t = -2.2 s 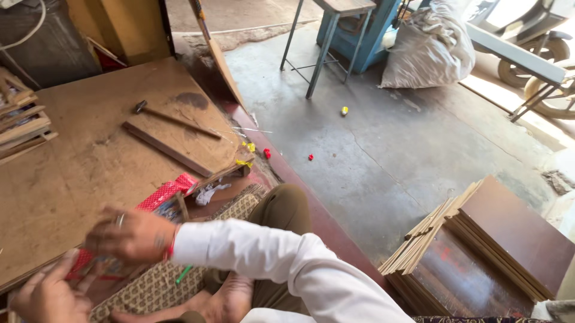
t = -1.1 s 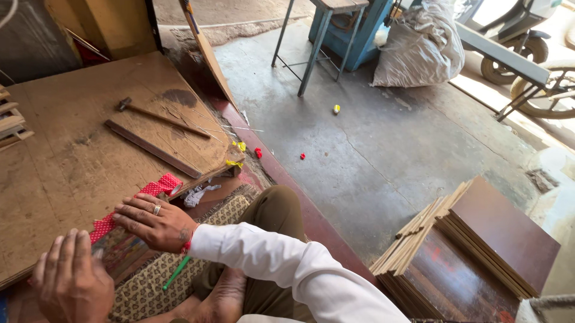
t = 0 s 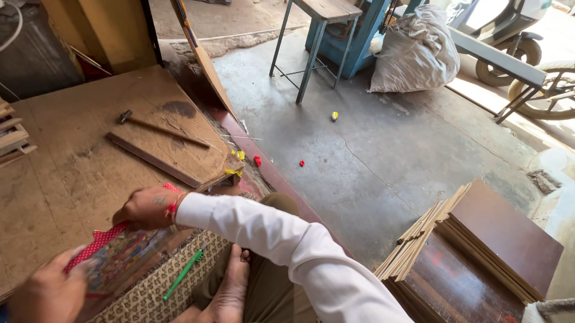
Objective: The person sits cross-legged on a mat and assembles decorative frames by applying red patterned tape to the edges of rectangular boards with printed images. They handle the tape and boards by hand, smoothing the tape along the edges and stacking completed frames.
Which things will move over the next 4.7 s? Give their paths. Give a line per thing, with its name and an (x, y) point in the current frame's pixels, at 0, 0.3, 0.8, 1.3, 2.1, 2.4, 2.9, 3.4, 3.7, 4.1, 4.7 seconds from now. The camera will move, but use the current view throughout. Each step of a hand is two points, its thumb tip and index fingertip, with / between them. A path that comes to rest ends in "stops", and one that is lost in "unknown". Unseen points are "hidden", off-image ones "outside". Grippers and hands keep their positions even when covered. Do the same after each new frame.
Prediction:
framed deity picture with red tape edging: (121, 256) (114, 260) (140, 225) (140, 223) (139, 223) (137, 220) (113, 242) (109, 247) (113, 250) (111, 248) (137, 234)
left hand: (83, 271)/(78, 254) (70, 274)/(60, 269) (116, 222)/(107, 210) (104, 233)/(95, 209) (96, 237)/(96, 212) (94, 231)/(93, 210) (87, 218)/(84, 220) (92, 214)/(103, 218) (95, 219)/(105, 225) (82, 222)/(78, 218) (111, 241)/(108, 221)
right hand: (127, 234)/(118, 227) (145, 211)/(137, 204) (153, 211)/(144, 199) (128, 261)/(132, 262) (103, 271)/(105, 268) (106, 271)/(115, 268) (108, 228)/(88, 212) (110, 230)/(100, 217) (116, 233)/(106, 226) (105, 232)/(90, 223) (140, 213)/(141, 206)

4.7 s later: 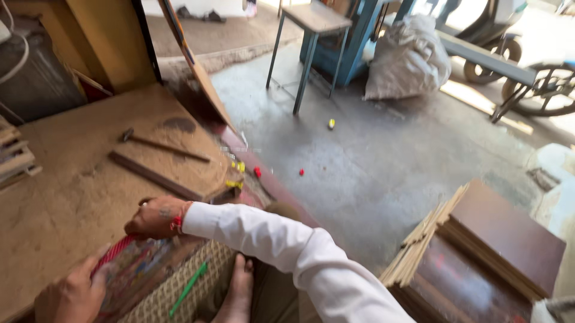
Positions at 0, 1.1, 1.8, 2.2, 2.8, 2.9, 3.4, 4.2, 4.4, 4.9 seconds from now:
framed deity picture with red tape edging: (135, 262) (70, 244) (106, 249) (109, 244) (105, 246) (105, 246) (111, 243) (108, 244) stops
roll of red patterned tape: hidden hidden (190, 251) (194, 253) (183, 260) (152, 290) outside outside stops
left hand: (109, 271)/(106, 250) (33, 302)/(25, 304) (60, 322)/(55, 318) (119, 299)/(98, 302) (195, 268)/(185, 264) (163, 289)/(155, 289) outside outside stops
right hand: (138, 241)/(139, 234) (144, 193)/(147, 184) (176, 224)/(174, 232) (184, 229)/(181, 235) (178, 233)/(175, 236) (177, 233)/(175, 236) (184, 228)/(180, 232) (194, 238)/(195, 234) stops

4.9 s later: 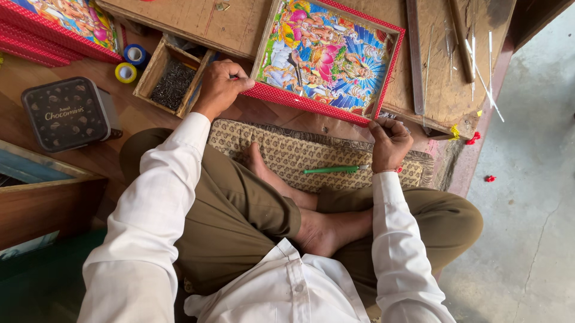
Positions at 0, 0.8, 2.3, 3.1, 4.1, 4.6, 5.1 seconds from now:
framed deity picture with red tape edging: (325, 57) (326, 59) (332, 51) (312, 101) (290, 105) (296, 112) (297, 105)
roll of red patterned tape: (233, 83) hidden (280, 132) hidden hidden (376, 124) (384, 122)
left hand: (255, 83)/(246, 80) (256, 81)/(248, 80) (262, 97)/(254, 88) (315, 102)/(309, 89) (337, 104)/(330, 96) (336, 95)/(323, 92) (334, 94)/(322, 91)
right hand: (373, 122)/(376, 120) (377, 121)/(385, 115) (300, 113)/(303, 102) (389, 106)/(382, 97) (363, 113)/(354, 106) (358, 106)/(363, 104) (362, 99)/(362, 105)

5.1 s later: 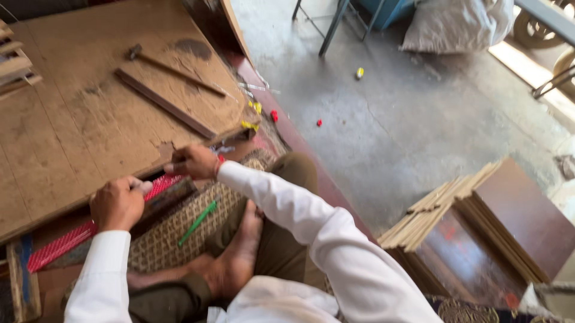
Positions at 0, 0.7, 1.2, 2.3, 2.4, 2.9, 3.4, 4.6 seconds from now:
framed deity picture with red tape edging: (126, 215) (116, 212) (110, 219) (135, 203) (131, 205) (132, 208) (128, 209) (136, 203)
roll of red patterned tape: (196, 167) (192, 161) (191, 159) (190, 158) (190, 159) (197, 159) stops
left hand: (149, 183)/(141, 188) (133, 173)/(116, 160) (44, 222)/(48, 224) (50, 230)/(53, 237) (52, 229)/(52, 235) (50, 229)/(51, 227) (154, 191)/(158, 168) (136, 199)/(126, 192)
right hand: (163, 169)/(174, 171) (164, 197)/(141, 184) (159, 196)/(138, 180) (100, 239)/(63, 235) (104, 229)/(74, 227) (106, 228)/(101, 216) (196, 157)/(202, 140) (189, 150)/(197, 139)

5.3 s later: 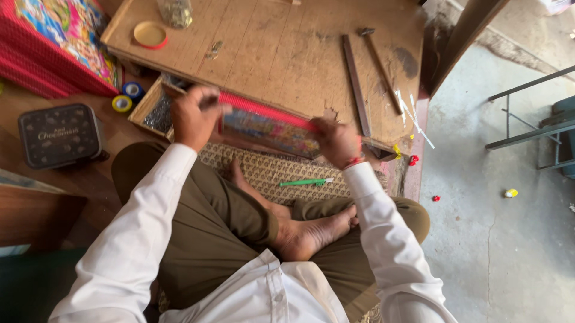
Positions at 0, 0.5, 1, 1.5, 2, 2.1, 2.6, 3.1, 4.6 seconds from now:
framed deity picture with red tape edging: (270, 126) (292, 95) (289, 92) (287, 95) (287, 95) (288, 95) (292, 92) (293, 90) (291, 95)
roll of red patterned tape: (330, 155) (320, 166) (308, 160) (308, 160) (254, 154) (256, 158) (272, 168) (276, 167) (253, 148)
left hand: (227, 102)/(215, 90) (253, 126)/(259, 131) (254, 126)/(256, 134) (305, 178)/(307, 165) (267, 165)/(258, 159) (265, 168)/(257, 163) (275, 178)/(271, 169) (277, 177)/(274, 171) (259, 156)/(252, 153)
right hand: (310, 131)/(312, 120) (329, 119)/(324, 118) (322, 137)/(313, 137) (315, 141)/(311, 139) (315, 140)/(312, 137) (316, 139)/(312, 136) (278, 140)/(278, 123) (289, 136)/(284, 129) (320, 138)/(318, 136)

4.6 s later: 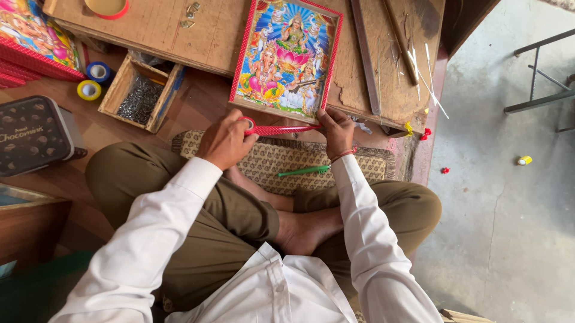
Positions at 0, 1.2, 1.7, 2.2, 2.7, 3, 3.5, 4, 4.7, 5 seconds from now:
roll of red patterned tape: (246, 127) (218, 107) (218, 106) (220, 107) (233, 127) (239, 128) (246, 131) (244, 129) (253, 127) (253, 127)
left hand: (254, 136)/(246, 132) (236, 112)/(231, 102) (237, 107)/(232, 105) (236, 107)/(234, 106) (247, 117)/(245, 117) (245, 116)/(247, 115) (256, 118)/(254, 118) (255, 115)/(256, 113) (259, 114)/(261, 117) (258, 113)/(261, 115)
right hand: (322, 110)/(320, 106) (322, 126)/(326, 123) (323, 125)/(325, 122) (322, 124)/(326, 122) (335, 106)/(342, 107) (259, 114)/(275, 113) (387, 119)/(397, 121) (393, 111)/(400, 106) (384, 107)/(383, 82) (295, 155)/(292, 130)

